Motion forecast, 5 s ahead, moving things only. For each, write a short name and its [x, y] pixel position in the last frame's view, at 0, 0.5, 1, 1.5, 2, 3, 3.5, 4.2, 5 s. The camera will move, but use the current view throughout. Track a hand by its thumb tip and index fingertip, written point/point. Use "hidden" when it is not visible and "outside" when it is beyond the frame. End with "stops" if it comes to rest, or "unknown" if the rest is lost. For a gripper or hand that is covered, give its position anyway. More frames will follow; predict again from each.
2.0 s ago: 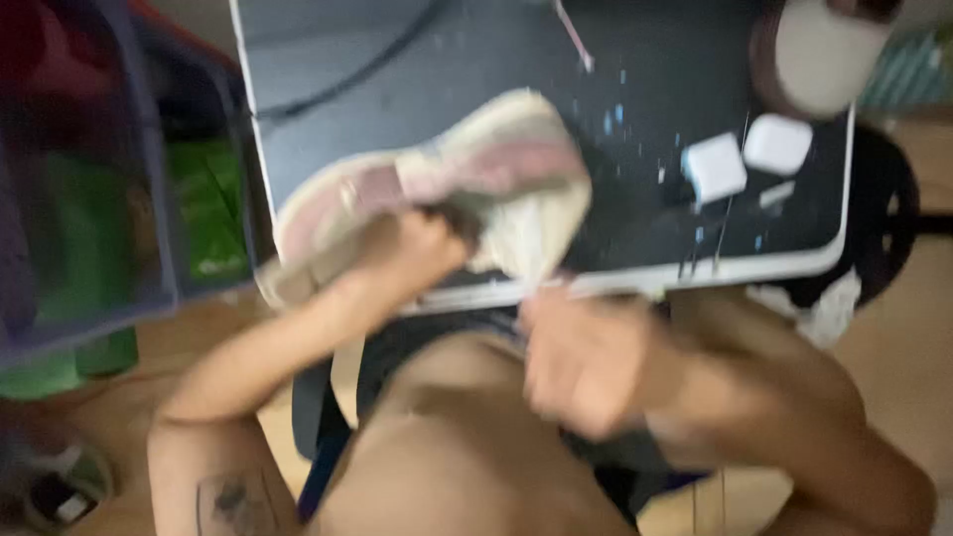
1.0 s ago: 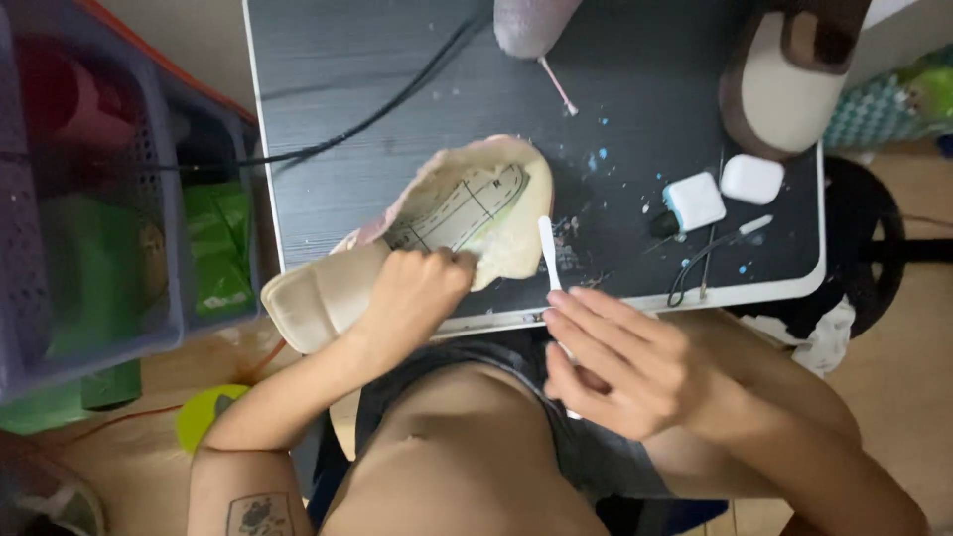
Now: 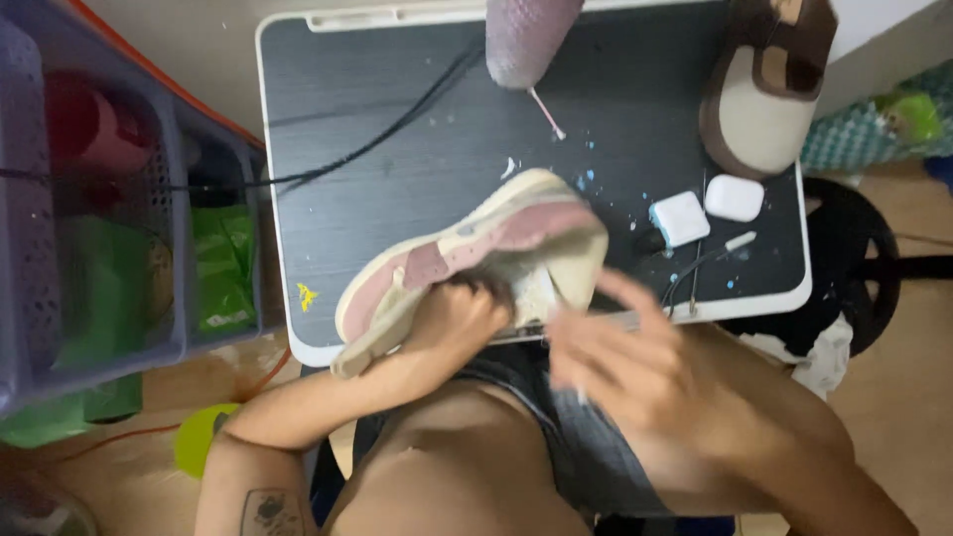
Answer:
pink and cream sneaker: [474, 265] [470, 275] [473, 271] [490, 250] [488, 244] [493, 263] [491, 276] [486, 280] [485, 281]
white toothbrush: [563, 320] [568, 339] [583, 303] [596, 278] [598, 274] [632, 318] [630, 319] [611, 283] [577, 304]
left hand: [479, 301]/[478, 299] [480, 307]/[480, 303] [485, 308]/[483, 304] [498, 293]/[499, 298] [503, 286]/[502, 293] [502, 306]/[502, 314] [500, 317]/[498, 325] [499, 326]/[495, 335] [494, 327]/[493, 335]
right hand: [551, 367]/[557, 358] [567, 371]/[567, 359] [591, 311]/[587, 315] [602, 316]/[605, 302] [597, 314]/[601, 293] [614, 325]/[630, 332] [603, 317]/[639, 336] [582, 328]/[608, 322] [559, 358]/[581, 347]

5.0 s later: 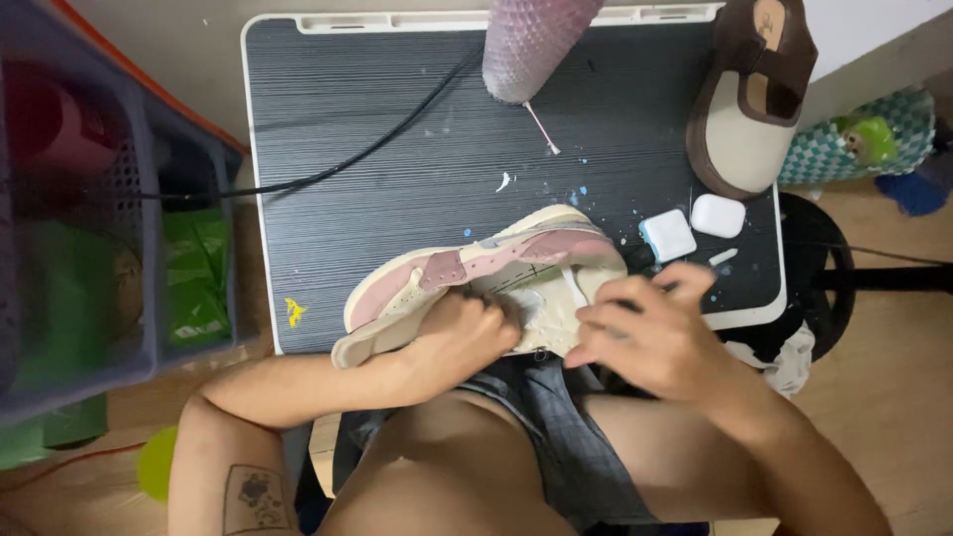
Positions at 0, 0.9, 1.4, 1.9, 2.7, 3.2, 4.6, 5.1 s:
white toothbrush: [582, 304] [594, 316] [576, 303] [594, 317] [619, 330] [601, 315] [589, 317] [596, 323]
right hand: [566, 357]/[587, 346] [600, 351]/[596, 334] [569, 347]/[584, 337] [596, 359]/[600, 342] [621, 334]/[615, 310] [611, 322]/[602, 283] [609, 322]/[590, 302] [637, 330]/[606, 313]

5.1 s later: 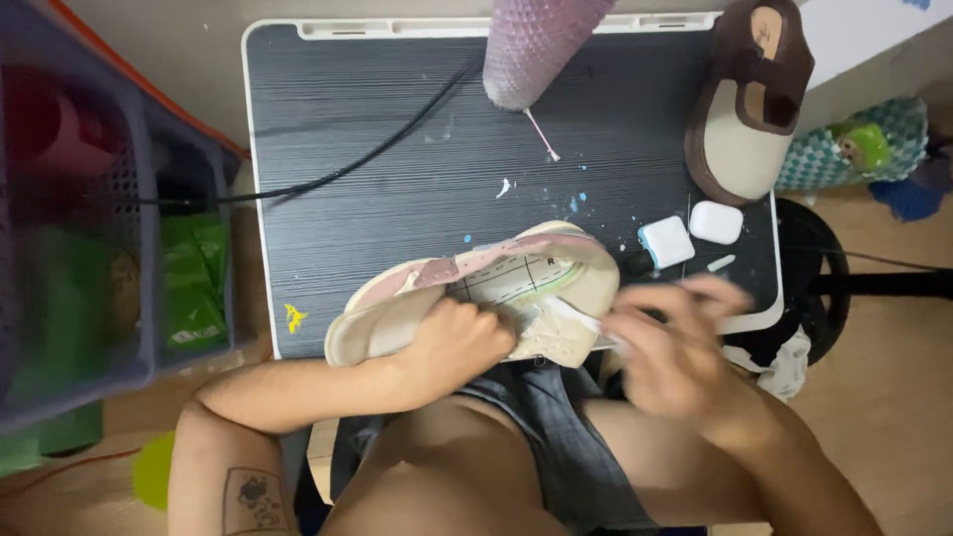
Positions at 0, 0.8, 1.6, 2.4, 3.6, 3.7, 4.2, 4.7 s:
white toothbrush: [596, 326] [639, 333] [620, 317] [586, 302] [632, 363] [633, 368] [678, 350] [680, 347]
right hand: [637, 333]/[606, 317] [652, 325]/[623, 312] [635, 324]/[615, 315] [622, 317]/[602, 313] [648, 365]/[631, 361] [651, 368]/[635, 367] [687, 327]/[673, 301] [703, 315]/[698, 267]

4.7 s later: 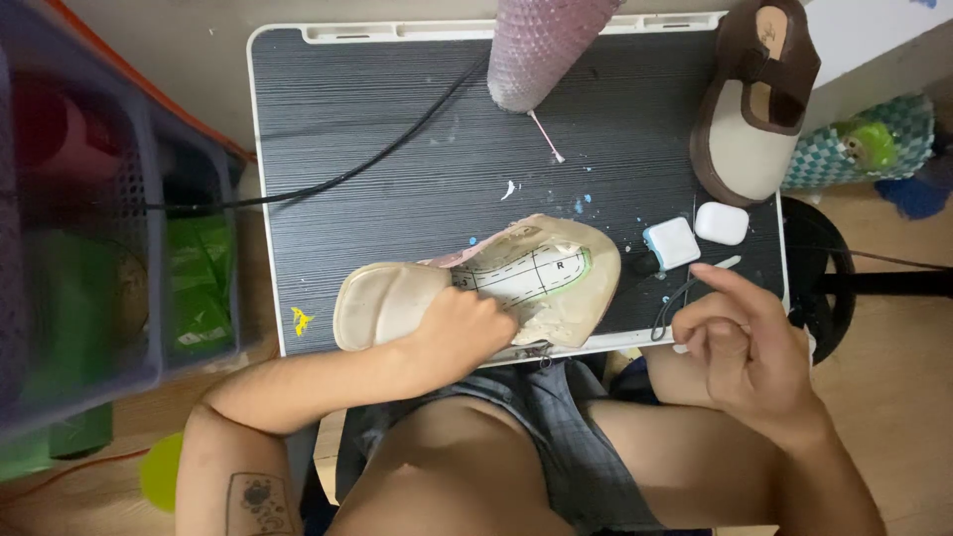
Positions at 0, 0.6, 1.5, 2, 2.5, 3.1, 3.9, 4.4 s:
white toothbrush: [682, 347] [688, 310] [703, 302] [728, 318] [701, 308] [678, 325] [664, 324] [627, 319]
left hand: [494, 328]/[483, 329] [503, 331]/[485, 324] [509, 334]/[491, 315] stops
right hand: [705, 315]/[700, 267] [711, 327]/[677, 284] [708, 290]/[700, 275] [772, 307]/[740, 297] [760, 308]/[735, 298] [691, 333]/[683, 324] [669, 329]/[662, 322] [660, 315]/[642, 324]

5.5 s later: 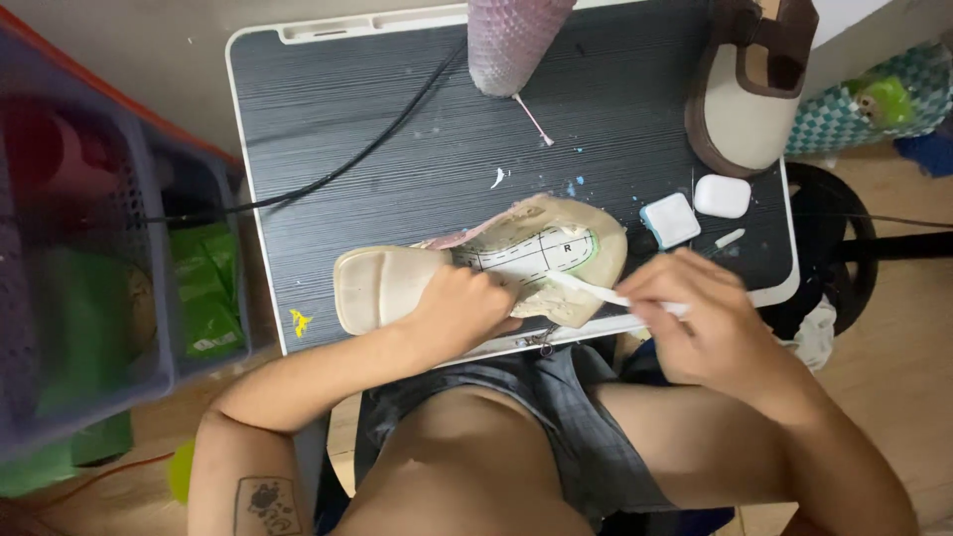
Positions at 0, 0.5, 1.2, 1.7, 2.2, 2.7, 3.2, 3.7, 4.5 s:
white toothbrush: [621, 298] [691, 296] [629, 292] [664, 293] [694, 280] [737, 250] [735, 239] [694, 242] [701, 243]
right hand: [656, 303]/[641, 301] [703, 287]/[695, 299] [661, 299]/[651, 297] [695, 303]/[680, 290] [712, 279]/[706, 272] [764, 232]/[754, 240] [768, 220]/[754, 233] [732, 217]/[719, 211] [749, 212]/[737, 210]

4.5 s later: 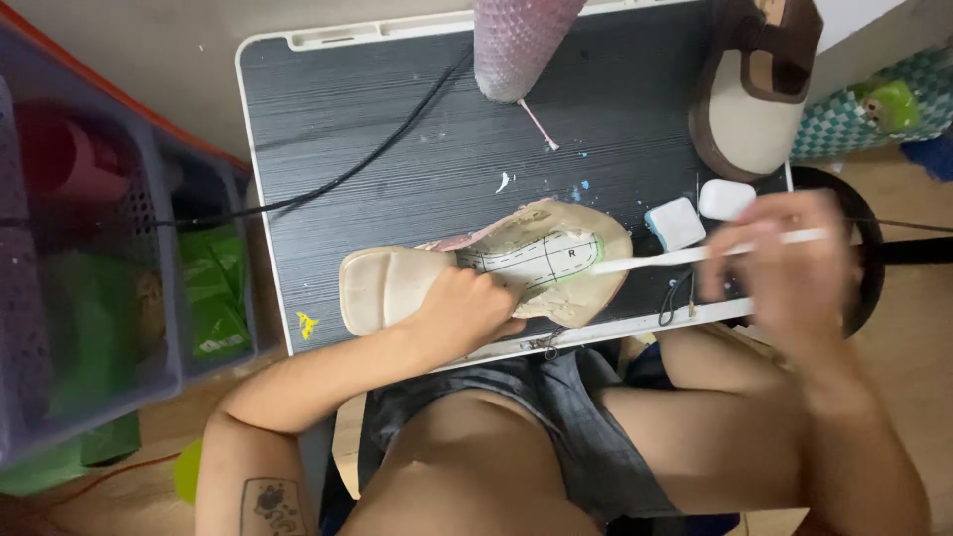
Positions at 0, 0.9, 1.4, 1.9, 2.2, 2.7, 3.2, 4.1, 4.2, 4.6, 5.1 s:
white toothbrush: [706, 252] [703, 211] [693, 204] [688, 226] [698, 215] [669, 236] [652, 260] [657, 251] [681, 231] [646, 269] [653, 255]
right hand: [755, 221]/[742, 219] [733, 177]/[721, 175] [721, 166]/[706, 170] [720, 182]/[700, 188] [728, 177]/[709, 184] [710, 196]/[693, 201] [700, 202]/[677, 215] [701, 208]/[682, 216] [721, 188]/[702, 194] [694, 210]/[672, 218] [696, 206]/[680, 208]

